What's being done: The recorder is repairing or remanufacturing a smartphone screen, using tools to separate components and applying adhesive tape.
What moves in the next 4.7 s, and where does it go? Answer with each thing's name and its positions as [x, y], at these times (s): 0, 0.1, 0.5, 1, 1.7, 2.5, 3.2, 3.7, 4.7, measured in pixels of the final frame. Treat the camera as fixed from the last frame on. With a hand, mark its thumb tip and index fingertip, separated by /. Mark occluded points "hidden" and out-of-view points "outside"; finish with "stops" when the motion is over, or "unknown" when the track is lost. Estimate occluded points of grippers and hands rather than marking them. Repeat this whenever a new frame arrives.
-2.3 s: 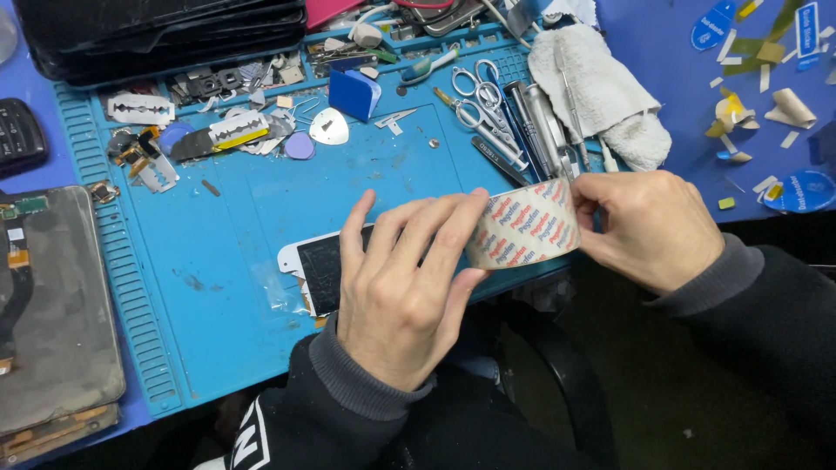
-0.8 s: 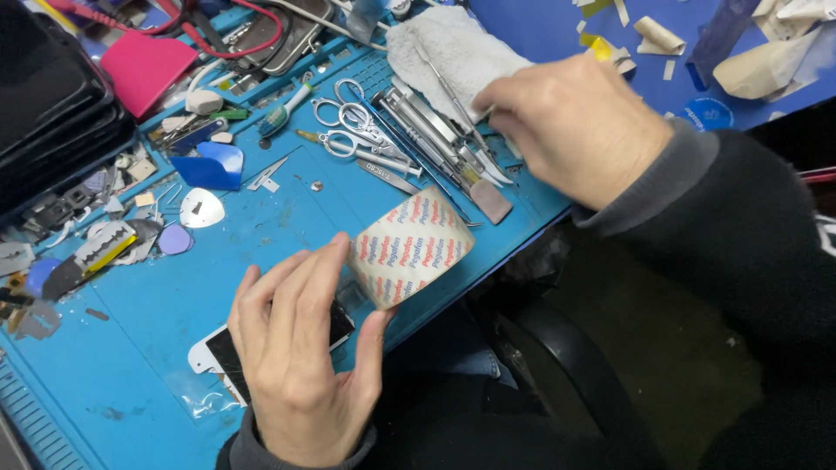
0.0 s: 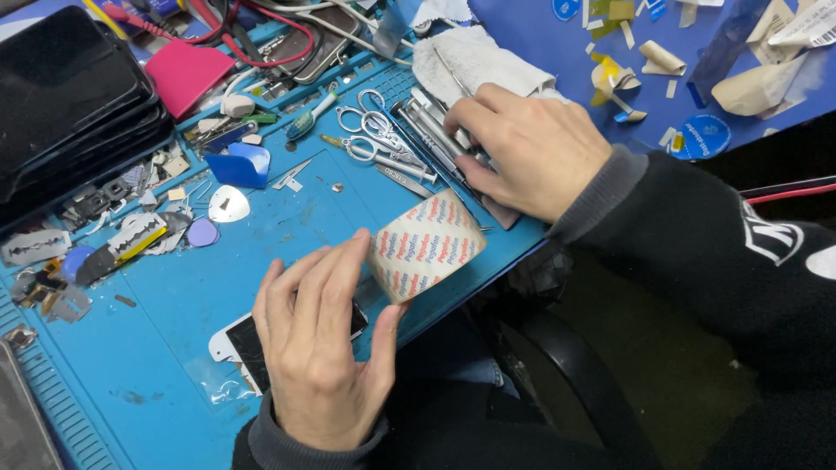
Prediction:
metal scalpel: hidden hidden hidden hidden hidden [417, 132] [272, 208] [264, 242] [290, 256]
left hand: [399, 310]/[366, 236] [397, 311]/[366, 238] [394, 315]/[362, 240] [395, 318]/[362, 242] [397, 328]/[362, 258] [391, 327]/[353, 260] [375, 341]/[330, 286] [323, 417]/[310, 397] [428, 328]/[419, 293]
right hand: [469, 152]/[465, 122] [475, 144]/[466, 112] [460, 149]/[451, 138] [435, 152]/[438, 136] [430, 152]/[444, 119] [399, 85]/[419, 99] [243, 126]/[239, 154] [228, 145]/[228, 188] [254, 220]/[282, 234]

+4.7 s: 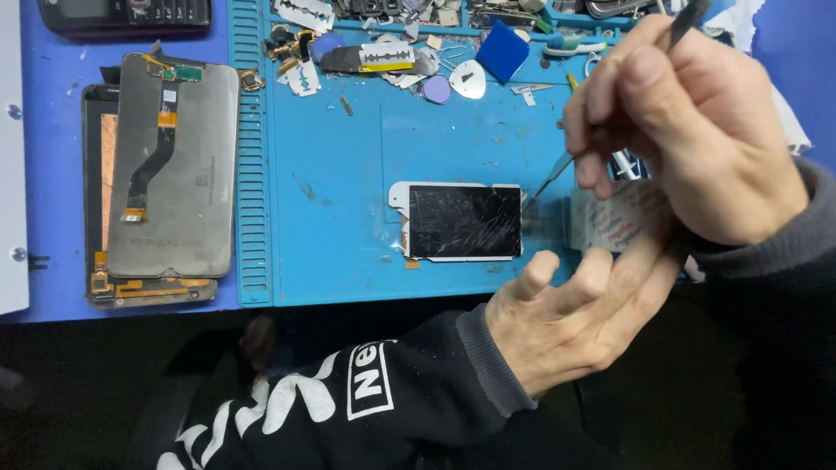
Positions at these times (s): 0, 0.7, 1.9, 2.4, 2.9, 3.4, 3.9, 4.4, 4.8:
metal scalpel: [614, 120] [577, 155] [547, 172] [547, 168] [554, 161] [562, 150] [570, 128] [599, 160] [605, 166]
left hand: [645, 278]/[674, 242] [506, 270]/[503, 224] stops
right hand: [640, 55]/[615, 92] [618, 91]/[592, 132] [539, 126]/[548, 162] [527, 142]/[542, 168] [536, 130]/[549, 159] [557, 111]/[562, 130] [599, 85]/[585, 95] [600, 103]/[595, 114] [656, 100]/[621, 133]

